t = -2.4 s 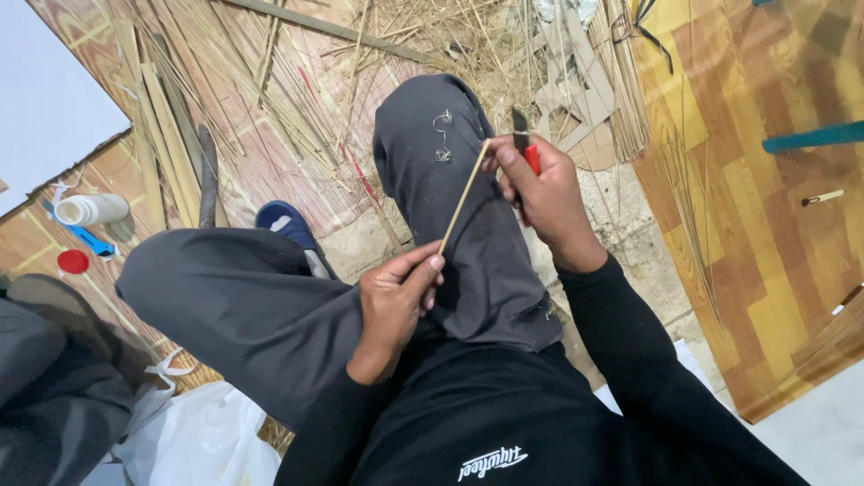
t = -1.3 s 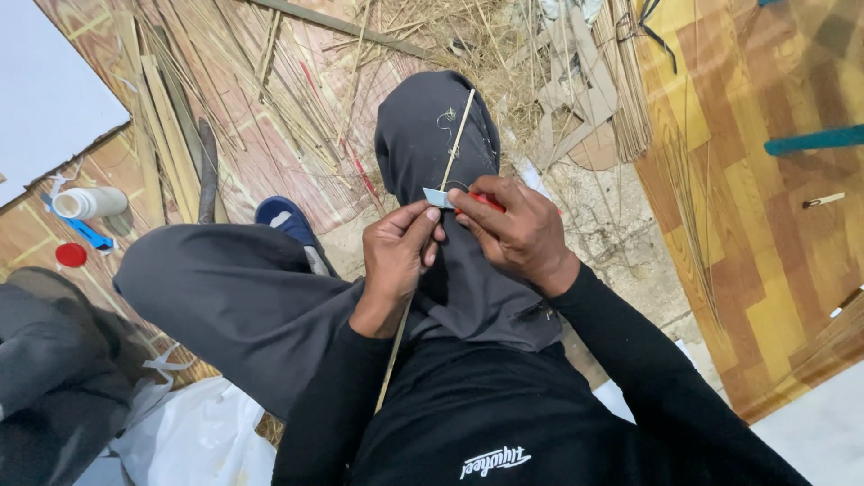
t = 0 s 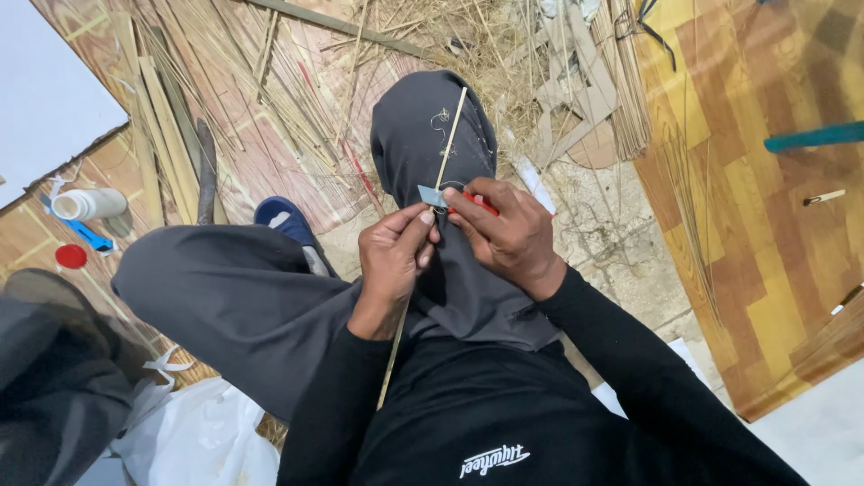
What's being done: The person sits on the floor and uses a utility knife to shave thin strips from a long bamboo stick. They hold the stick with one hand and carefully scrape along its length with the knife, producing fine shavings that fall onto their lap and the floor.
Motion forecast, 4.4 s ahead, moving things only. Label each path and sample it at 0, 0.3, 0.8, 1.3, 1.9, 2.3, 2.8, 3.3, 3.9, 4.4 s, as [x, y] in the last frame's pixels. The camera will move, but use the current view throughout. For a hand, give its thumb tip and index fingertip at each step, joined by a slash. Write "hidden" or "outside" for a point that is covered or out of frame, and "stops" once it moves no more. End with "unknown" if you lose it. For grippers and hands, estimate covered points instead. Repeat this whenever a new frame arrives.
long thin bamboo stick: [416, 273] [410, 293] [397, 333] [411, 275] [400, 298] [409, 282] [395, 333] [387, 350] [408, 292] [384, 330]
red utility knife: [479, 205] [481, 201] [484, 202] [486, 197] [481, 198] [476, 204] [484, 196] [484, 198] [487, 191] [499, 179]
left hand: [427, 212]/[434, 200] [424, 234]/[430, 218] [405, 291]/[415, 276] [426, 209]/[437, 198] [414, 239]/[424, 225] [424, 221]/[432, 210] [412, 267]/[422, 252] [398, 286]/[406, 271] [426, 228]/[432, 215] [398, 269]/[396, 251]
right hand: [452, 212]/[443, 192] [457, 207]/[450, 188] [465, 199]/[462, 178] [462, 205]/[454, 186] [457, 207]/[451, 188] [454, 212]/[446, 196] [458, 202]/[455, 182] [470, 196]/[466, 174] [463, 200]/[458, 180] [487, 173]/[486, 151]

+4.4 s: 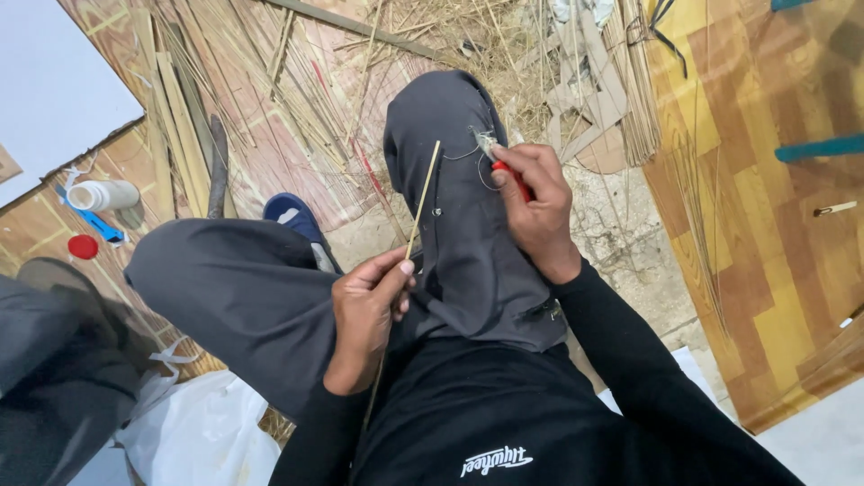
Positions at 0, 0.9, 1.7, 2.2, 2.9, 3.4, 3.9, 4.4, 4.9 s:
long thin bamboo stick: [390, 324] [407, 291] [419, 266] [419, 267] [403, 337] [414, 246] [416, 246] [399, 294] [393, 338]
red utility knife: [509, 175] [513, 190] [485, 205] [479, 205] [486, 197] [485, 205] [478, 188] [478, 185] [488, 186]
left hand: [406, 264]/[404, 246] [430, 230]/[427, 220] [435, 219]/[432, 209] [434, 220]/[430, 208] [417, 292]/[413, 279] [429, 198]/[427, 187] [430, 197]/[428, 187] [417, 239]/[415, 225] [409, 284]/[406, 271]
right hand: [497, 170]/[496, 147] [503, 185]/[502, 163] [459, 214]/[447, 192] [455, 213]/[445, 193] [468, 195]/[464, 175] [472, 202]/[470, 178] [456, 197]/[448, 179] [459, 195]/[454, 174] [479, 178]/[475, 157]

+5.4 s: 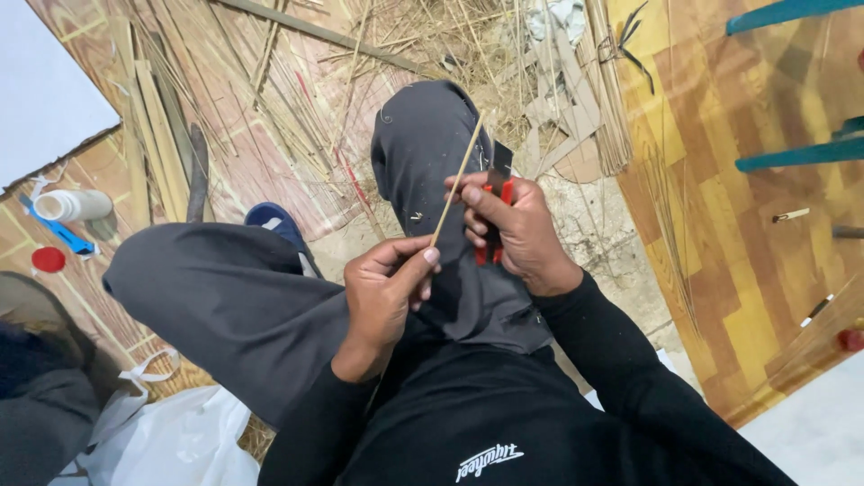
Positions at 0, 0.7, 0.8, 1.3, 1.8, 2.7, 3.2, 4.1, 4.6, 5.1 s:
long thin bamboo stick: [419, 283] [429, 275] [428, 274] [406, 275] [407, 273] [386, 343] [401, 265] [380, 334] [400, 270] [388, 293]
red utility knife: [493, 209] [499, 193] [502, 190] [478, 192] [474, 199] [479, 188] [475, 185] [473, 179] [471, 191] [469, 172]
left hand: [433, 250]/[433, 237] [435, 255]/[444, 241] [434, 253]/[443, 241] [424, 213]/[433, 207] [423, 206]/[431, 204] [398, 288]/[409, 283] [424, 179]/[436, 179] [394, 269]/[405, 265] [419, 195]/[427, 190] [409, 223]/[418, 219]
right hand: [463, 189]/[453, 181] [468, 182]/[472, 177] [471, 176]/[475, 174] [463, 195]/[460, 162] [450, 209]/[440, 189] [455, 196]/[451, 177] [452, 194]/[446, 174] [453, 183]/[450, 161] [448, 200]/[438, 181] [446, 181]/[440, 163]

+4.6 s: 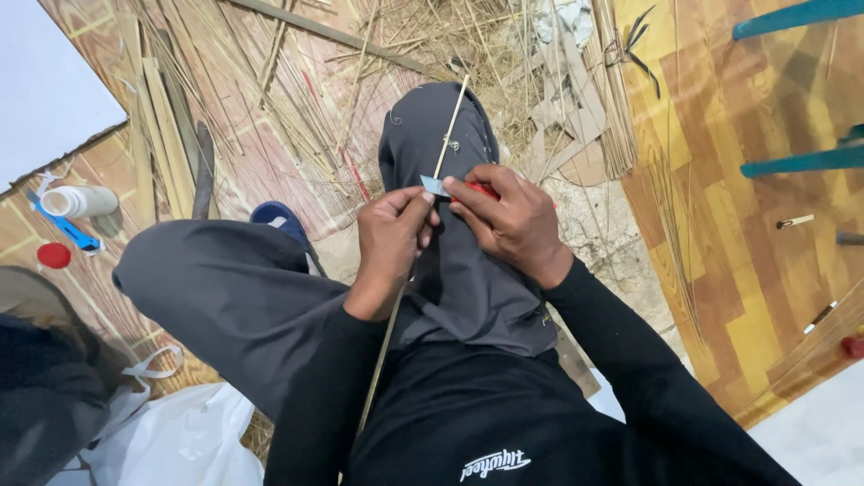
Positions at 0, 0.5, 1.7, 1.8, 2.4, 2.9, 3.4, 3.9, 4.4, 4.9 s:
long thin bamboo stick: [406, 270] [394, 293] [403, 264] [403, 268] [358, 345] [406, 267] [392, 305] [400, 277] [401, 283] [385, 333]
red utility knife: [479, 192] [478, 172] [477, 176] [478, 175] [481, 179] [483, 183] [478, 171] [483, 184] [480, 181] [484, 177]
left hand: [427, 195]/[434, 190] [415, 223]/[425, 218] [427, 183]/[437, 182] [425, 190]/[435, 186] [367, 291]/[379, 283] [433, 186]/[443, 186] [408, 240]/[419, 237] [420, 204]/[430, 202] [423, 211]/[431, 206] [400, 278]/[405, 266]
right hand: [456, 201]/[447, 181] [455, 181]/[449, 163] [454, 185]/[446, 167] [454, 183]/[447, 165] [464, 175]/[460, 152] [460, 193]/[455, 175] [460, 174]/[454, 154] [459, 195]/[456, 175] [456, 191]/[450, 171] [465, 179]/[463, 158]

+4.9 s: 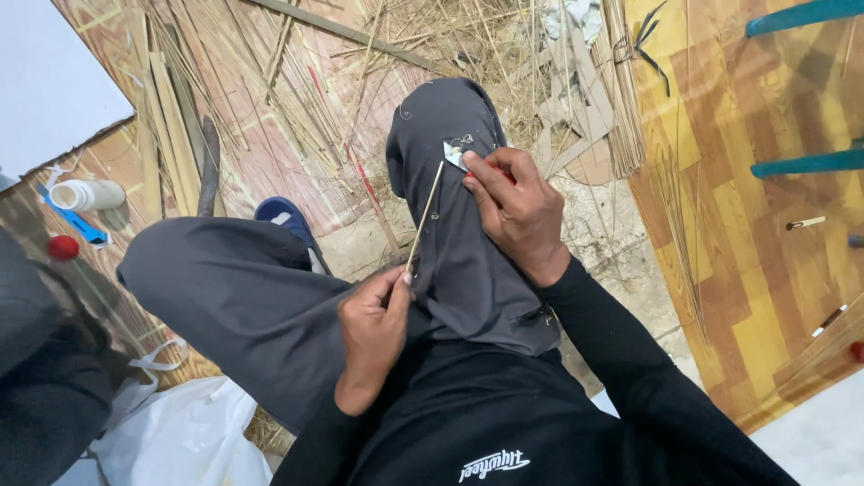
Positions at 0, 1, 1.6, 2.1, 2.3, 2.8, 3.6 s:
long thin bamboo stick: [387, 331] [394, 316] [414, 262] [398, 304] [407, 268] [394, 308] [404, 277]
left hand: [404, 276]/[408, 264] [414, 249]/[420, 238] [431, 194]/[441, 192] [416, 234]/[426, 232] [423, 201]/[433, 200] [411, 237]/[422, 237] [430, 202]/[438, 207]
right hand: [469, 177]/[468, 156] [464, 172]/[462, 151] [464, 197]/[457, 180] [466, 170]/[463, 149] [456, 198]/[445, 181] [462, 173]/[457, 155] [458, 190]/[452, 171]

